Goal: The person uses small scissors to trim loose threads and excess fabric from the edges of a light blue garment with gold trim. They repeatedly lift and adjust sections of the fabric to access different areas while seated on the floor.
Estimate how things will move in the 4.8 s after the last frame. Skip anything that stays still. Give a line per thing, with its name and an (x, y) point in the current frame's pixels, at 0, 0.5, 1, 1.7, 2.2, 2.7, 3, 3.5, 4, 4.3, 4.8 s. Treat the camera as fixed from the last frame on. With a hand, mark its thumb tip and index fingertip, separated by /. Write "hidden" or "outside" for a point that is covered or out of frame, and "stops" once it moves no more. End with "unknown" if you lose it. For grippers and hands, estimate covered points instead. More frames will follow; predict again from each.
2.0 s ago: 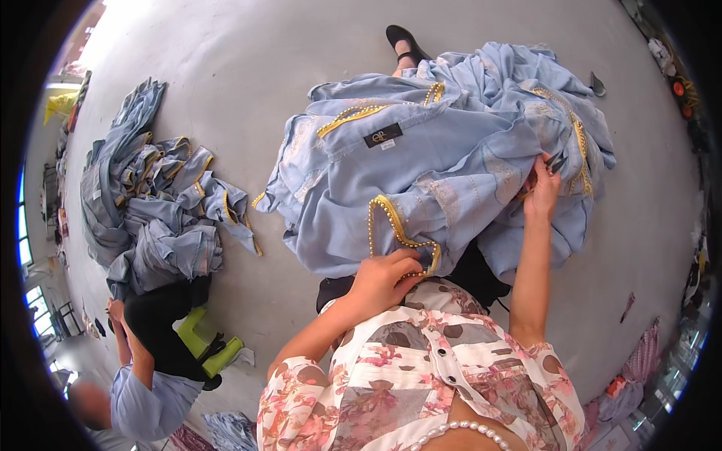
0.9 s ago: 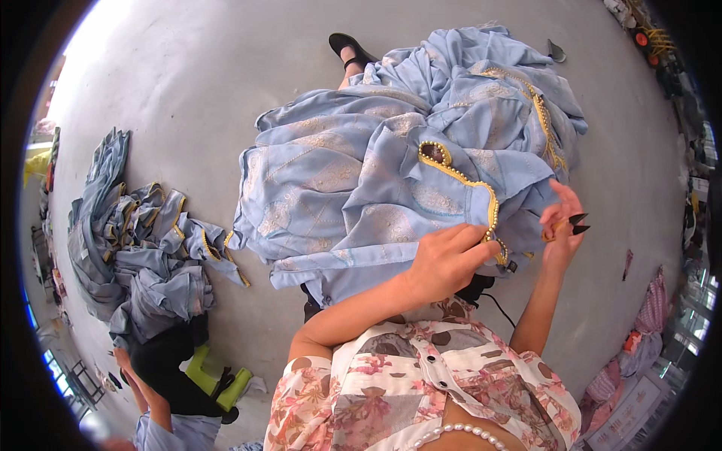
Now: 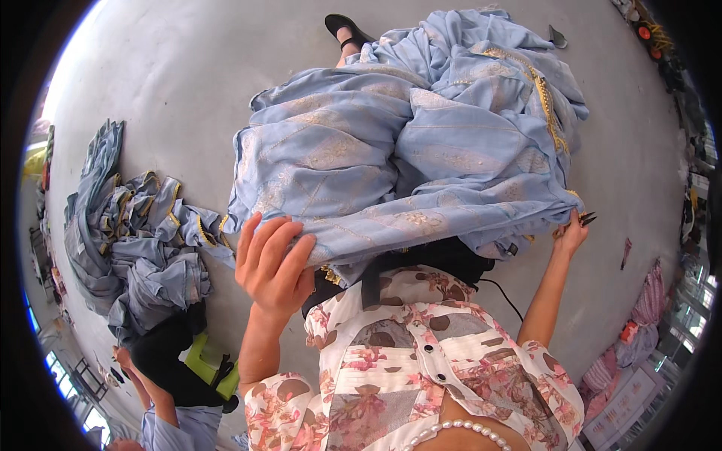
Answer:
small black thread scissors: (583, 220) (608, 227) (366, 115) (401, 117) (386, 110) (386, 163) (382, 167) (381, 171) (395, 171) (368, 185) (372, 144)
light blue garment with gold trim: (463, 192) (426, 186) (429, 176) (442, 173) (441, 173) (446, 169) (445, 170) (446, 170) (447, 170) (449, 171) (433, 182)
left hand: (306, 254)/(310, 239) (355, 256)/(355, 247) (332, 152)/(326, 147) (377, 172)/(363, 161) (368, 174)/(361, 152) (364, 184)/(351, 146) (367, 190)/(357, 149) (360, 197)/(348, 148) (359, 208)/(346, 149) (359, 220)/(351, 153) (330, 204)/(306, 148)
right hand: (573, 208)/(575, 207) (603, 215)/(606, 202) (351, 129)/(358, 108) (371, 129)/(373, 128) (365, 111)/(373, 106) (375, 166)/(391, 161) (374, 170)/(392, 163) (374, 178)/(385, 170) (382, 176)/(387, 172) (361, 189)/(368, 185) (362, 153)/(370, 136)

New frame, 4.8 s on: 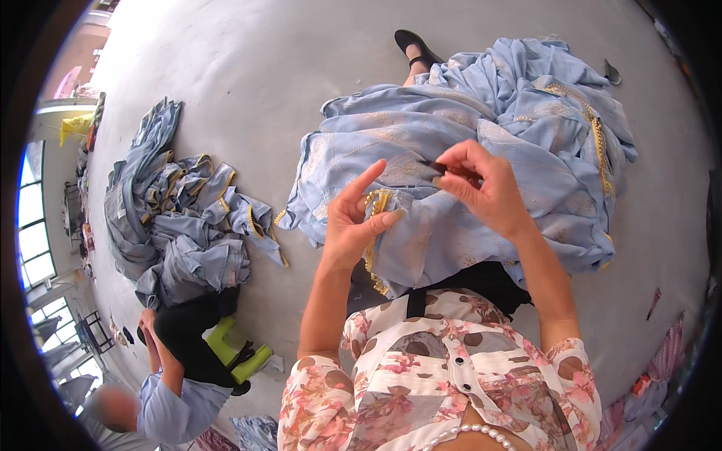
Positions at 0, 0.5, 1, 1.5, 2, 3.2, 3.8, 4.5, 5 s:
small black thread scissors: (444, 170) (421, 199) (451, 174) (471, 148) (551, 124) (575, 182) (409, 270) (464, 162) (422, 278)
light blue garment with gold trim: (496, 214) (501, 212) (495, 215) (499, 212) (506, 201) (534, 203) (550, 184) stops
light blue garment with gold trim: hidden hidden hidden hidden hidden (375, 189) (375, 189) (382, 217) (388, 195)
left hand: (398, 219)/(380, 162) (403, 225)/(392, 168) (406, 220)/(382, 161) (423, 214)/(394, 155) (371, 172)/(393, 159) (374, 207)/(364, 192) (299, 243)/(300, 245) (359, 263)/(346, 247) (284, 217)/(284, 198)
right hand: (436, 177)/(443, 162) (416, 215)/(429, 188) (440, 187)/(441, 166) (447, 151)/(446, 157) (532, 114)/(526, 122) (563, 178)/(568, 158) (413, 257)/(406, 232) (433, 183)/(433, 173) (424, 279)/(417, 271)

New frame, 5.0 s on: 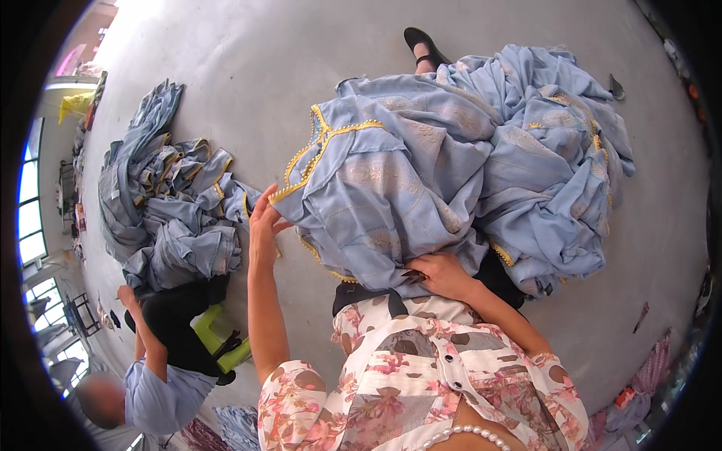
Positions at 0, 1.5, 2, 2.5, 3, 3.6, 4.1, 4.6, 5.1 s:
small black thread scissors: (415, 276) (409, 166) (412, 164) (439, 149) (425, 161) (378, 179) (412, 170) (381, 181) (390, 164)
light blue garment with gold trim: (389, 192) (377, 213) (383, 215) (390, 216) (378, 210) (363, 222) (368, 227) (354, 235) (351, 238)
left hand: (280, 208)/(281, 188) (365, 167)/(375, 157) (382, 172)/(390, 162) (378, 182)/(384, 172) (394, 222)/(396, 208) (393, 240)/(393, 218) (349, 207)/(352, 187) (344, 198)/(351, 189) (345, 201)/(352, 189)
right hand: (417, 278)/(410, 269) (402, 177)/(417, 159) (407, 171)/(422, 159) (412, 137)/(420, 133) (403, 156)/(413, 156) (379, 182)/(372, 173) (394, 180)/(395, 173) (376, 196)/(381, 168) (376, 188)/(384, 168)

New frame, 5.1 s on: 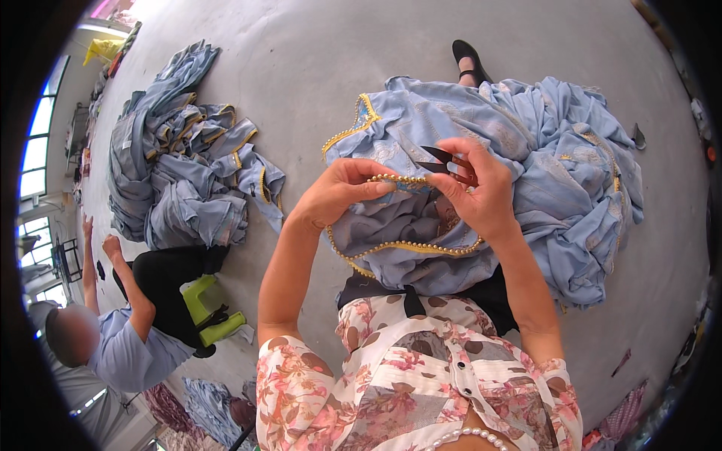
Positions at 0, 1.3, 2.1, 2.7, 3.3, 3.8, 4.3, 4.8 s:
small black thread scissors: (443, 162) (590, 247) (638, 360) (549, 272) (626, 242) (617, 250) (573, 243) (581, 230)
light blue garment with gold trim: (408, 223) (490, 240) (533, 293) (528, 262) (547, 254) (542, 254) (548, 261) (549, 258)
left hand: (388, 189)/(396, 179) (411, 262)/(416, 253) (464, 270)/(471, 255) (458, 270)/(463, 259) (511, 218)/(522, 214) (537, 246)/(540, 234) (552, 231)/(553, 220) (554, 210)/(555, 206)
right hand: (425, 182)/(437, 165) (575, 224)/(578, 221) (634, 343)/(634, 342) (546, 259)/(553, 242) (611, 227)/(610, 224) (607, 236)/(607, 235) (567, 234)/(577, 217) (565, 223)/(563, 222)

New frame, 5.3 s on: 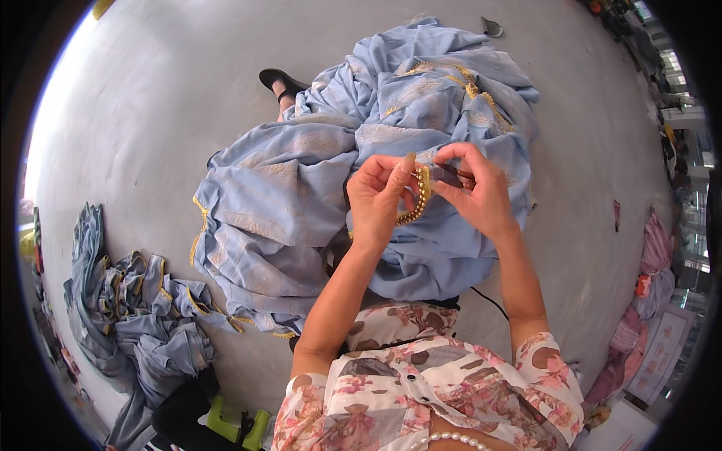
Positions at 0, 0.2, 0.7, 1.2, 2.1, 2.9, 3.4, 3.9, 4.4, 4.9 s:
small black thread scissors: (450, 176) (475, 169) (473, 196) (440, 240) (417, 240) (414, 238) (447, 222) (457, 203) (409, 229) (408, 231)
light blue garment with gold trim: (440, 214) (443, 214) (440, 215) (437, 213) (438, 205) (427, 215) (428, 217) (424, 213) stops
left hand: (408, 158)/(412, 168) (433, 163)/(432, 170) (451, 181)/(450, 188) (363, 126)/(362, 127) (370, 262)/(360, 252) (371, 290)/(363, 278) (363, 254)/(362, 220) (359, 223)/(361, 227) stops
right hand: (436, 174)/(445, 164) (464, 180)/(477, 165) (466, 201)/(470, 196) (444, 237)/(433, 214) (402, 236)/(397, 229) (398, 249)/(397, 241) (429, 241)/(430, 229) (435, 213)/(446, 191) (407, 240)/(414, 219) (405, 242)/(413, 221)

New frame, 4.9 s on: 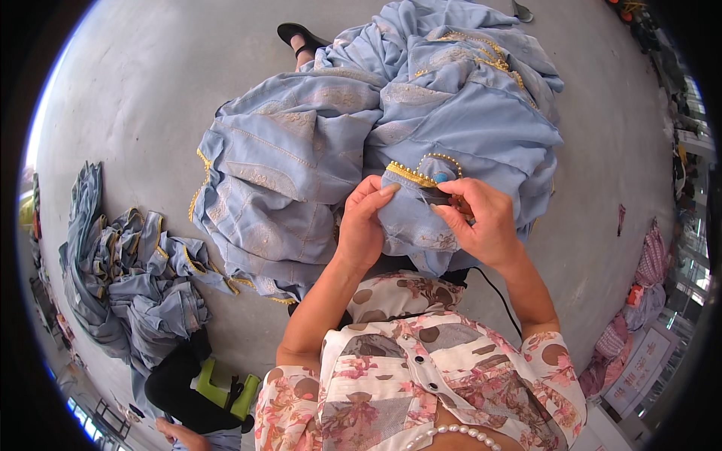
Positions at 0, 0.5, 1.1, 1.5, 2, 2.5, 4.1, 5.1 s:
small black thread scissors: (440, 196) (453, 192) (439, 194) (433, 193) (435, 191) (432, 197) (394, 256) (415, 176)
left hand: (386, 188)/(388, 191) (376, 183)/(380, 186) (391, 190)/(390, 196) (395, 195)/(396, 198) (388, 195)/(393, 195) (392, 197)/(397, 199) (375, 214)/(372, 203) (361, 197)/(366, 183)
right hand: (435, 208)/(447, 187) (441, 204)/(453, 181) (434, 204)/(447, 186) (430, 204)/(443, 184) (433, 201)/(445, 183) (425, 205)/(437, 187) (399, 234)/(397, 226) (392, 189)/(388, 170)

